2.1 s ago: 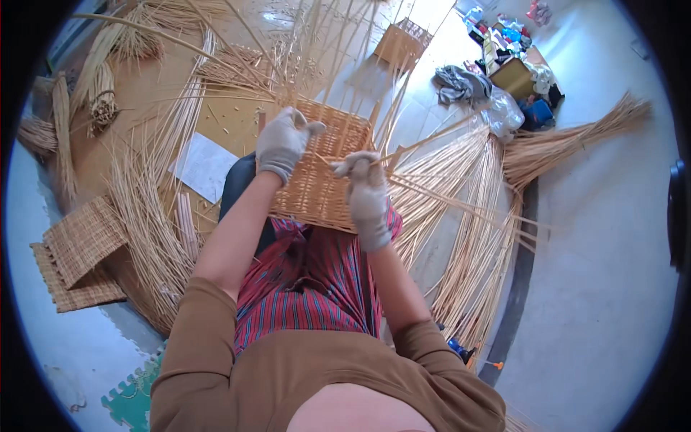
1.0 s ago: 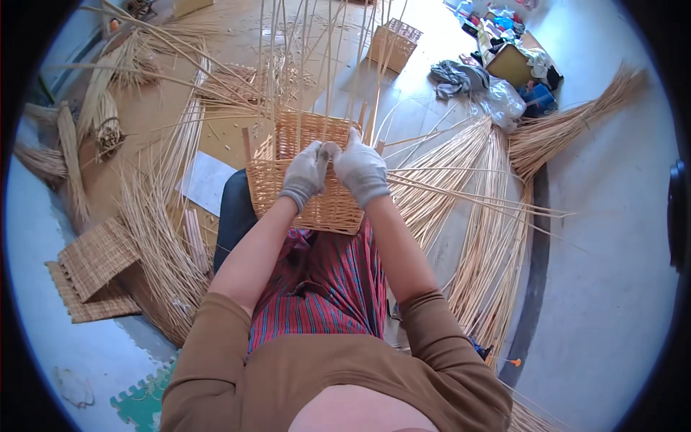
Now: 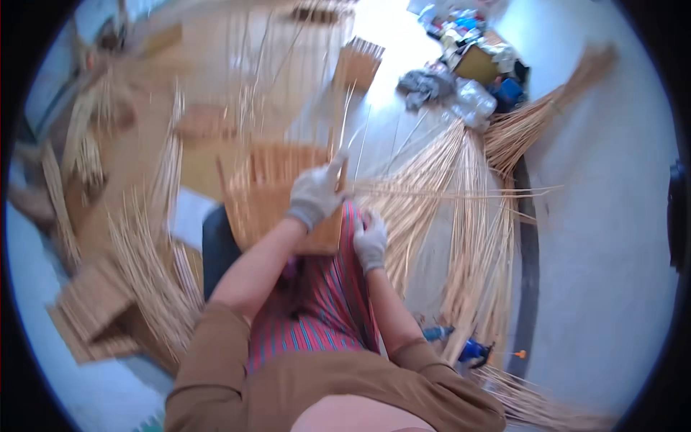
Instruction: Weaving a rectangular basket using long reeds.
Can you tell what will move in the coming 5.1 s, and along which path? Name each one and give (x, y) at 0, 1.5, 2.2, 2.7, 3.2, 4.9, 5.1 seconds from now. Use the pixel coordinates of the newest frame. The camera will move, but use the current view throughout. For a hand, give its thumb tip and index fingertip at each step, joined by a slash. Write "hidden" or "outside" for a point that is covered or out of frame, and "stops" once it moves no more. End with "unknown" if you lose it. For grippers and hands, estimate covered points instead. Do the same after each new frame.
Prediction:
rectangular wicker basket in progress: (283, 198) (328, 166) (318, 188) (316, 185) (281, 170) (294, 207) (294, 209)
left hand: (352, 196)/(340, 154) (336, 102)/(338, 102) (266, 132)/(277, 136) (243, 135)/(261, 137) (191, 126)/(213, 124) (267, 201)/(245, 178) (274, 206)/(251, 182)
right hand: (357, 219)/(366, 212) (419, 147)/(416, 147) (372, 143)/(365, 155) (387, 145)/(364, 151) (341, 113)/(334, 124) (253, 141)/(256, 128) (248, 122)/(253, 119)

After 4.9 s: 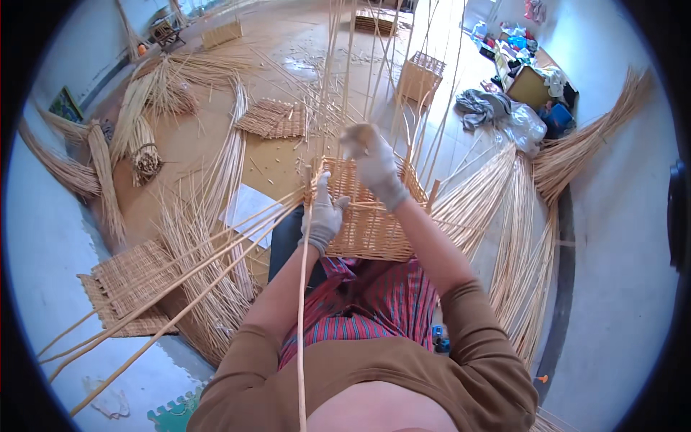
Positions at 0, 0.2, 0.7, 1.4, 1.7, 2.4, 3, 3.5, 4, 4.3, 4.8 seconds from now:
left hand: (344, 201)/(325, 176) (351, 206)/(331, 180) (344, 195)/(338, 202) (351, 185)/(333, 196) (373, 186)/(365, 179) (374, 202)/(370, 193) (274, 241)/(271, 234) (263, 202)/(274, 191) (321, 210)/(304, 182) (333, 202)/(321, 188) (327, 199)/(311, 180)
right hand: (346, 144)/(349, 131) (337, 124)/(341, 121) (404, 206)/(403, 205) (405, 196)/(400, 194) (445, 208)/(450, 207) (395, 215)/(411, 197) (278, 304)/(267, 277) (357, 249)/(360, 254) (400, 204)/(398, 195) (385, 171)/(386, 169) (401, 201)/(395, 194)

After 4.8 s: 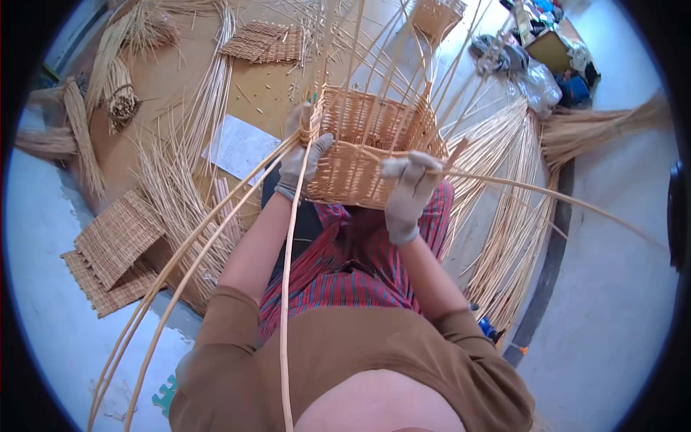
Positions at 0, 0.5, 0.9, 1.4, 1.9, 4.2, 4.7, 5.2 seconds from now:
left hand: (331, 142)/(313, 118) (374, 142)/(367, 151) (386, 131)/(361, 108) (416, 148)/(407, 150) (434, 176)/(448, 136) (350, 132)/(356, 122) (361, 130)/(346, 138) (399, 140)/(388, 147)
right hand: (423, 158)/(416, 148) (407, 116)/(422, 90) (457, 160)/(453, 154) (472, 138)/(479, 133) (499, 155)/(503, 147) (404, 118)/(415, 102) (428, 148)/(426, 143) (455, 129)/(470, 114)

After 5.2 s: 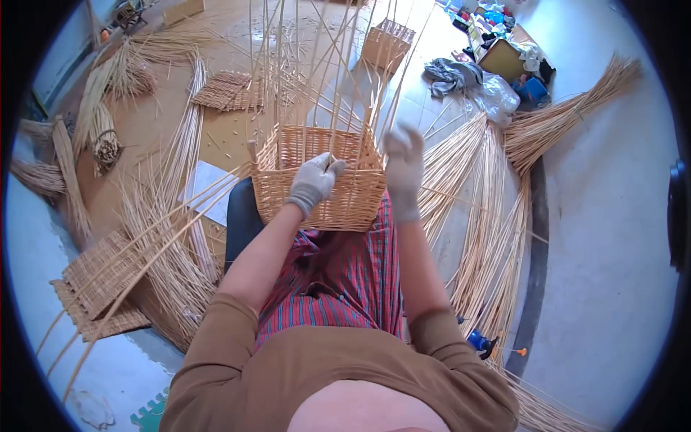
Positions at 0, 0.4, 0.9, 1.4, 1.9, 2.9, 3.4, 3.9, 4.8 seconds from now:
left hand: (343, 160)/(335, 169) (350, 165)/(341, 169) (255, 203)/(250, 200) (276, 188)/(266, 151) (276, 167)/(266, 168) (324, 163)/(322, 168) (337, 152)/(312, 140) (366, 163)/(358, 169) (339, 154)/(349, 143)
right hand: (389, 139)/(401, 122) (385, 191)/(394, 177) (229, 264)/(210, 246) (364, 170)/(348, 180) (316, 128)/(326, 95) (367, 143)/(377, 128) (395, 165)/(399, 156) (418, 138)/(426, 129) (388, 149)/(395, 130)

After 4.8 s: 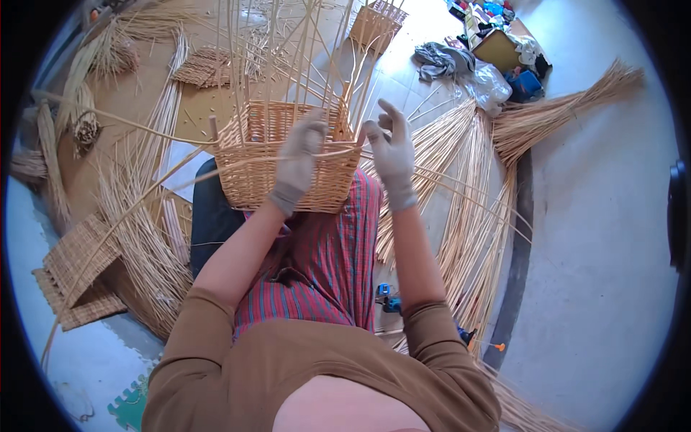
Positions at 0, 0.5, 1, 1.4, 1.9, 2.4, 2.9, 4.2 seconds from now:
rectangular wicker basket in progress: (287, 157) (290, 152) (305, 156) (298, 156) (297, 163) (291, 162) (291, 156) (288, 161)
left hand: (309, 131)/(321, 120) (408, 158)/(416, 120) (239, 166)/(231, 142) (231, 170)/(224, 148) (249, 163)/(246, 151) (269, 141)/(266, 146) (267, 138)/(267, 142) (305, 145)/(306, 139)
right hand: (364, 127)/(374, 107) (370, 140)/(379, 140) (257, 71)/(282, 80) (227, 47)/(245, 39) (339, 141)/(316, 142) (325, 125)/(331, 113) (334, 136)/(338, 122) (370, 136)/(376, 129)

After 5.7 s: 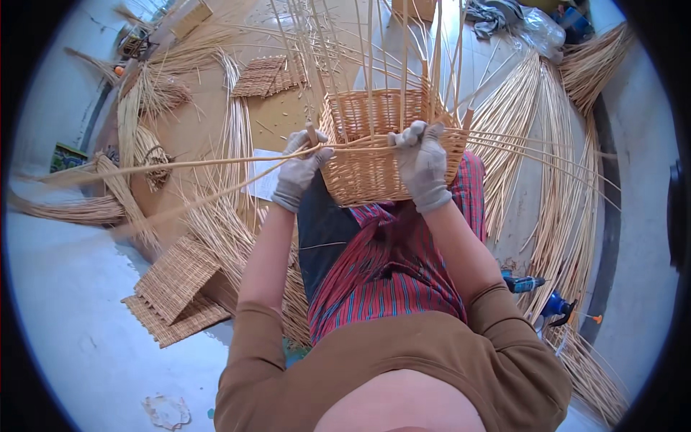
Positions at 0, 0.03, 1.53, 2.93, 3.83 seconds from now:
left hand: (330, 156)/(323, 141) (331, 153)/(322, 141) (365, 127)/(361, 129) (434, 120)/(423, 122) (309, 149)/(312, 140)
right hand: (402, 142)/(396, 147) (410, 131)/(402, 135) (448, 132)/(448, 127) (476, 61)/(496, 32) (265, 187)/(264, 176)

